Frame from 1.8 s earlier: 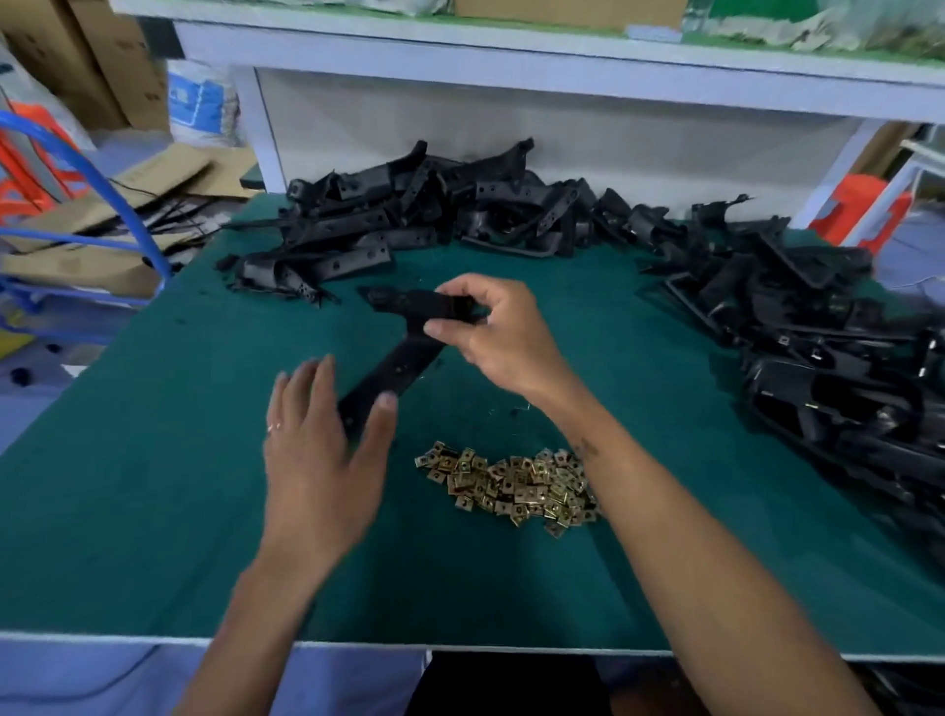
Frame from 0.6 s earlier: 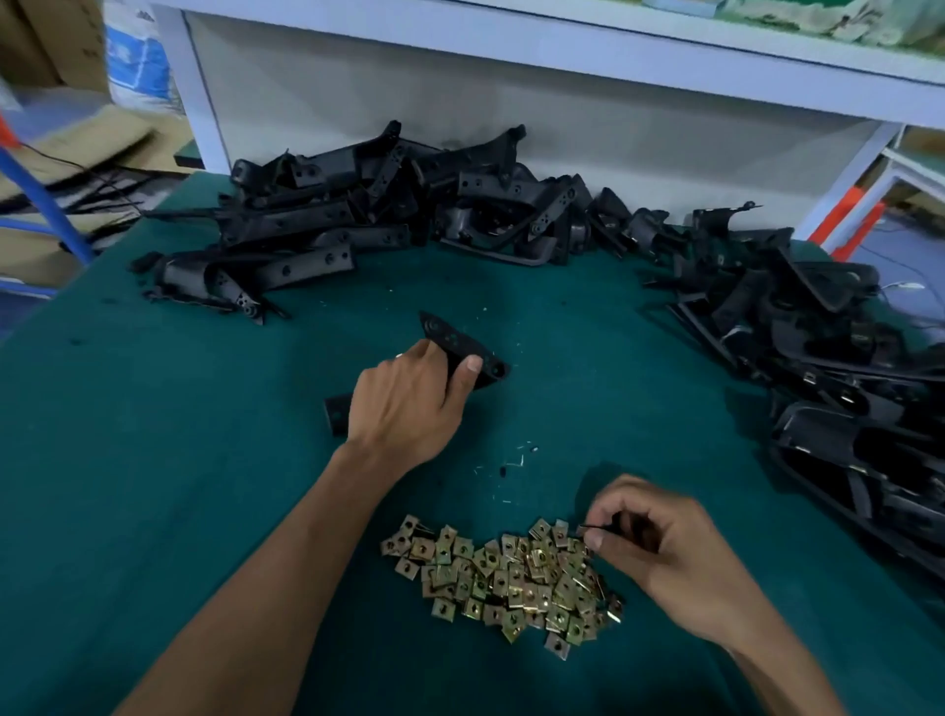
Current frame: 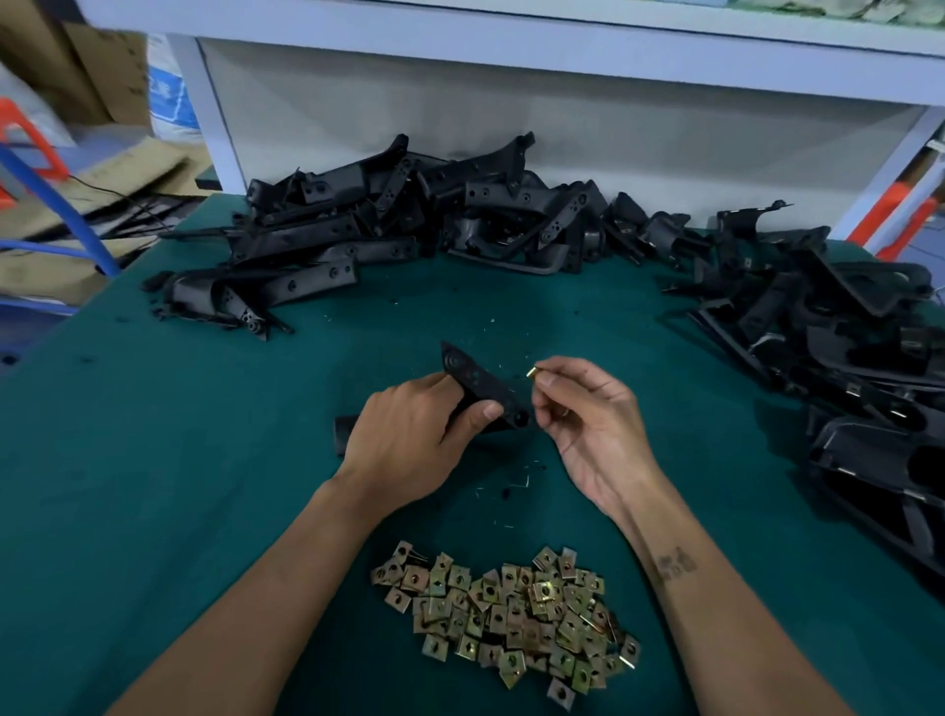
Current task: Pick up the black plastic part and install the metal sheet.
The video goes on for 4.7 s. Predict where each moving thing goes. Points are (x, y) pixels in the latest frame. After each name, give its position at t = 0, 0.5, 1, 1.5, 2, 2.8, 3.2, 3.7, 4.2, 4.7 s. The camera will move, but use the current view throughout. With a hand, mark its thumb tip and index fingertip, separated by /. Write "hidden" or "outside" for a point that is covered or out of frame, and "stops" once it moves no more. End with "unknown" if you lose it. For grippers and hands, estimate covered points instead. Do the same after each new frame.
brass metal clip: (532, 372) (525, 384) (523, 386) (516, 387) hidden hidden hidden (517, 399) (499, 405) (509, 407)
left hand: (496, 399)/(453, 419) (500, 405)/(458, 423) (499, 401)/(469, 406) (491, 394)/(464, 398) (490, 399)/(460, 400) (493, 396)/(452, 408) (495, 400)/(453, 411) (470, 397)/(445, 410) (459, 397)/(440, 410) (487, 397)/(456, 406)
right hand: (534, 382)/(534, 370) (536, 387)/(531, 376) (534, 396)/(532, 376) (524, 392)/(521, 383) (524, 387)/(522, 386) (526, 386)/(528, 389) (527, 391)/(529, 396) (532, 384)/(532, 408) (516, 391)/(504, 411) (536, 452)/(520, 407)

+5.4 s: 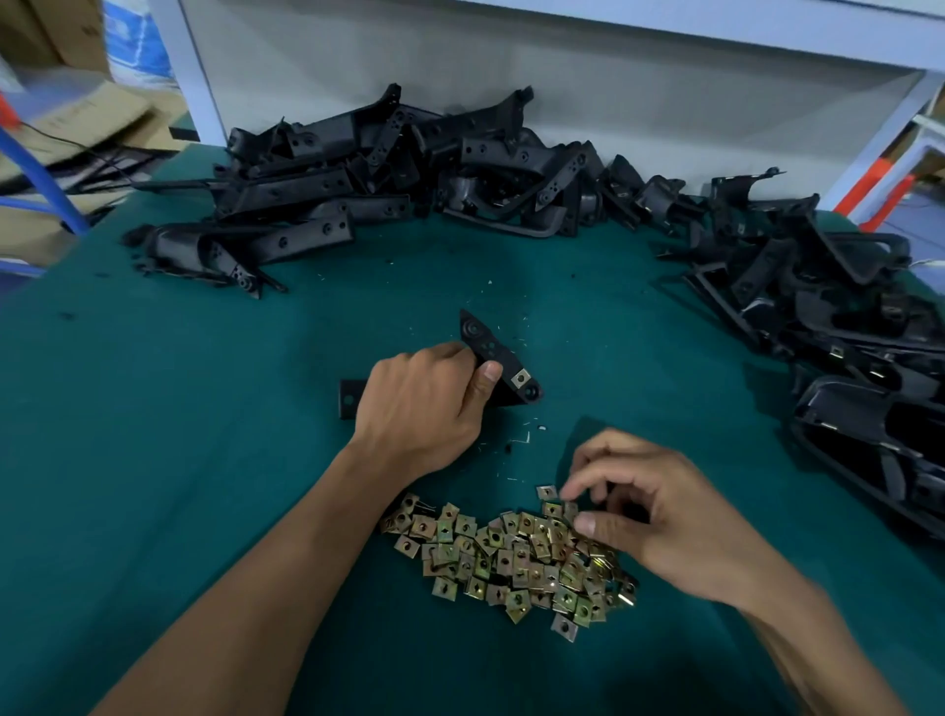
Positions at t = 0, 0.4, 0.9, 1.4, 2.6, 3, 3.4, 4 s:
brass metal clip: (521, 378) (522, 378) (523, 378) (525, 378) (531, 385) (531, 390) (527, 396) (522, 398)
brass metal clip: hidden hidden (568, 505) (583, 380) (515, 339) (512, 343) (508, 347) (503, 353)
right hand: (569, 526)/(561, 507) (566, 519)/(564, 512) (568, 509)/(582, 516) (565, 361)/(553, 339) (514, 342)/(524, 335) (514, 343)/(523, 341) (505, 348)/(514, 346) (523, 343)/(522, 365)

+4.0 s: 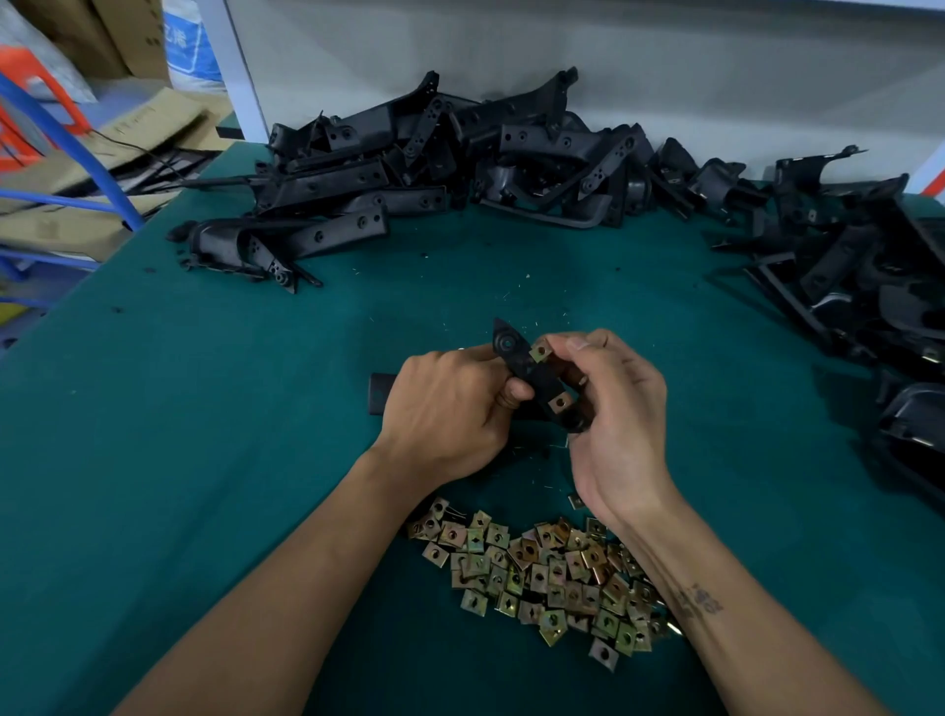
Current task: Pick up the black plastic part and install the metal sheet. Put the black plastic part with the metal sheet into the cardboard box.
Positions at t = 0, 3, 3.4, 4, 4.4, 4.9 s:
black plastic bracket: (551, 140) (551, 140) (551, 140) (551, 140) (559, 134) (679, 16)
right hand: (563, 342)/(562, 366) outside outside (612, 237)/(599, 235) (598, 152)/(614, 172) (710, 56)/(713, 108)

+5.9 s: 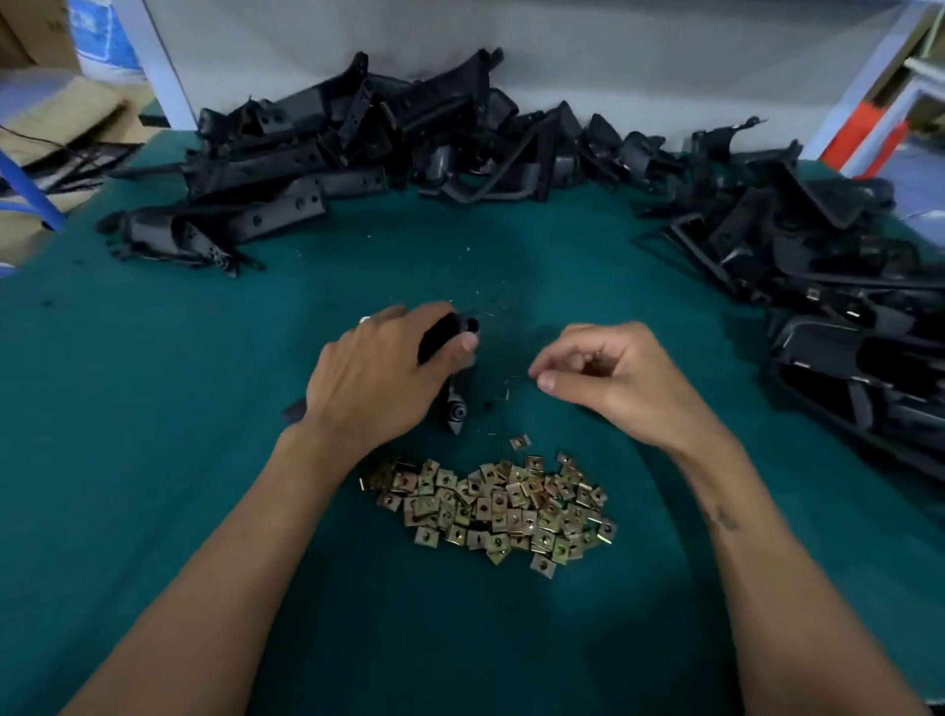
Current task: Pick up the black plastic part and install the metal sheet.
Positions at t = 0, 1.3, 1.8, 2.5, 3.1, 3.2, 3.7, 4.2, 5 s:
black plastic bracket: (437, 343) (408, 334) (414, 337) (415, 337) (417, 335) (417, 334) (415, 334) (416, 336) (410, 347)
brass metal clip: hidden (551, 338) (498, 330) (485, 341) (479, 343) (482, 344) (480, 345) (478, 349) (474, 363)
left hand: (469, 327)/(450, 325) (453, 328)/(439, 298) (463, 335)/(456, 317) (457, 347)/(459, 310) (462, 344)/(461, 310) (462, 343)/(461, 309) (464, 343)/(462, 310) (467, 344)/(460, 321) (460, 356)/(466, 340)
right hand: (537, 381)/(531, 375) (515, 348)/(513, 329) (504, 339)/(499, 319) (486, 347)/(482, 324) (486, 337)/(495, 322) (488, 336)/(499, 324) (485, 337)/(504, 324) (478, 349)/(501, 334) (478, 363)/(456, 354)

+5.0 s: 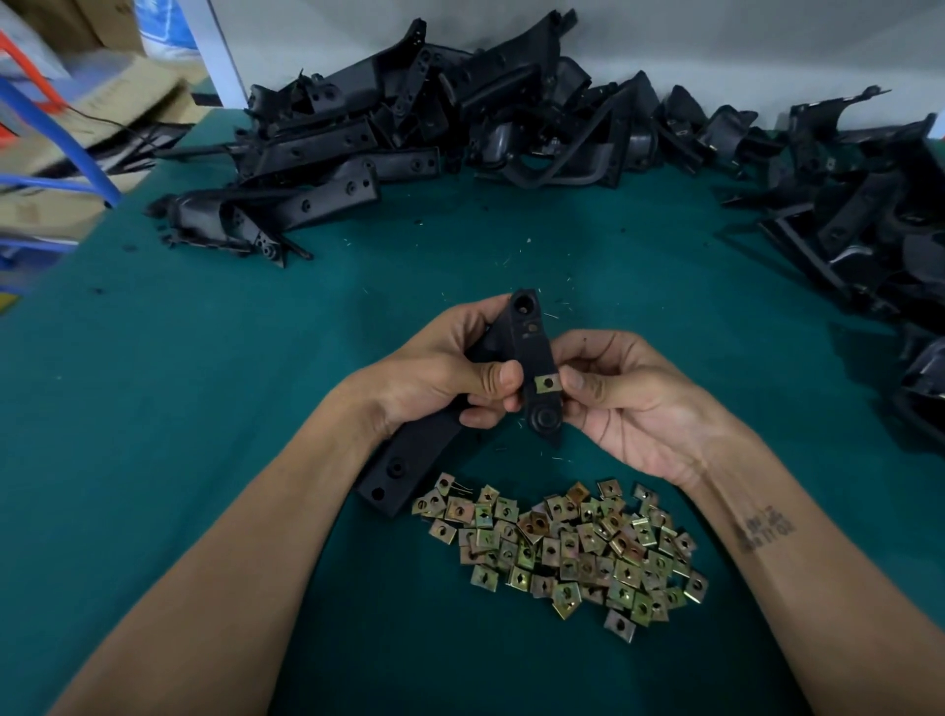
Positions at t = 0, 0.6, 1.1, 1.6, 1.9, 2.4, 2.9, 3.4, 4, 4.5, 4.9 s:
brass metal clip: (548, 384) (551, 387) (552, 394) (554, 396) (555, 396) (557, 393) (559, 394) (542, 368) (548, 368) (560, 394) (559, 401)
brass metal clip: hidden hidden (647, 494) (658, 477) (612, 345) (568, 319) (569, 312) (562, 322) (562, 314) (567, 326) (565, 340)
left hand: (533, 376)/(537, 353) (546, 375)/(531, 360) (535, 360)/(538, 358) (537, 357)/(542, 357) (538, 356)/(542, 351) (536, 346)/(547, 349) (541, 347)/(548, 351) (526, 319)/(551, 328) (530, 317)/(534, 347) (539, 333)/(554, 349) (543, 344)/(546, 360)
right hand: (560, 390)/(525, 370) (572, 382)/(573, 376) (657, 493)/(651, 482) (656, 484)/(663, 481) (606, 357)/(616, 350) (567, 335)/(568, 319) (568, 325)/(571, 316) (579, 318)/(562, 309) (570, 320)/(569, 311) (565, 328)/(567, 335) (564, 347)/(576, 351)

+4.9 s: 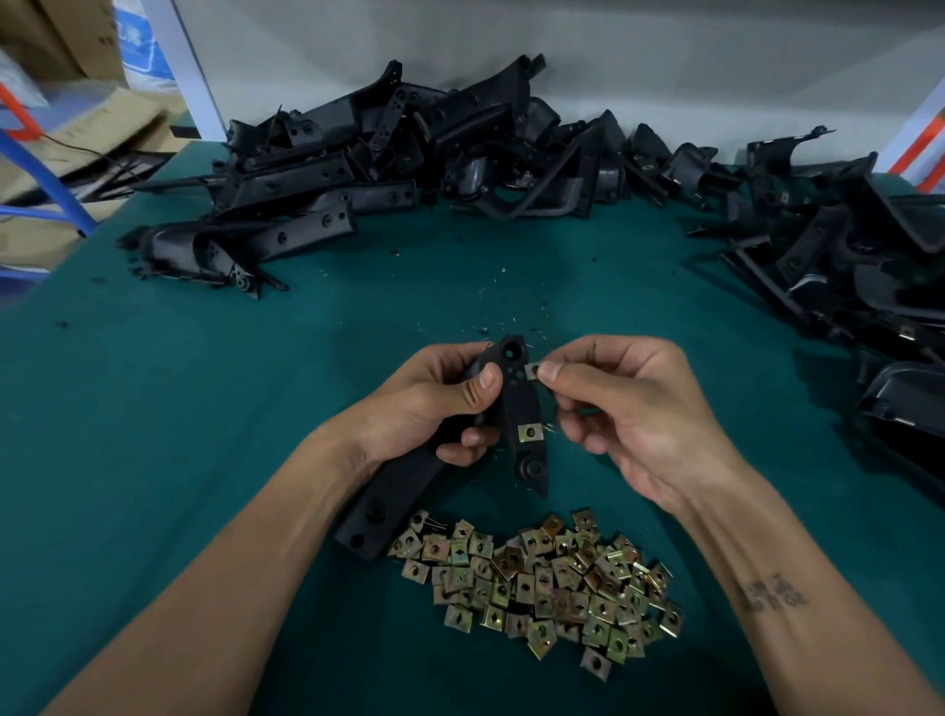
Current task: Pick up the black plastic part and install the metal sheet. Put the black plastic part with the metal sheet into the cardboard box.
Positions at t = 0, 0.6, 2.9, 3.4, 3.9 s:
right hand: (534, 378)/(545, 383) (545, 400)/(542, 398) unknown

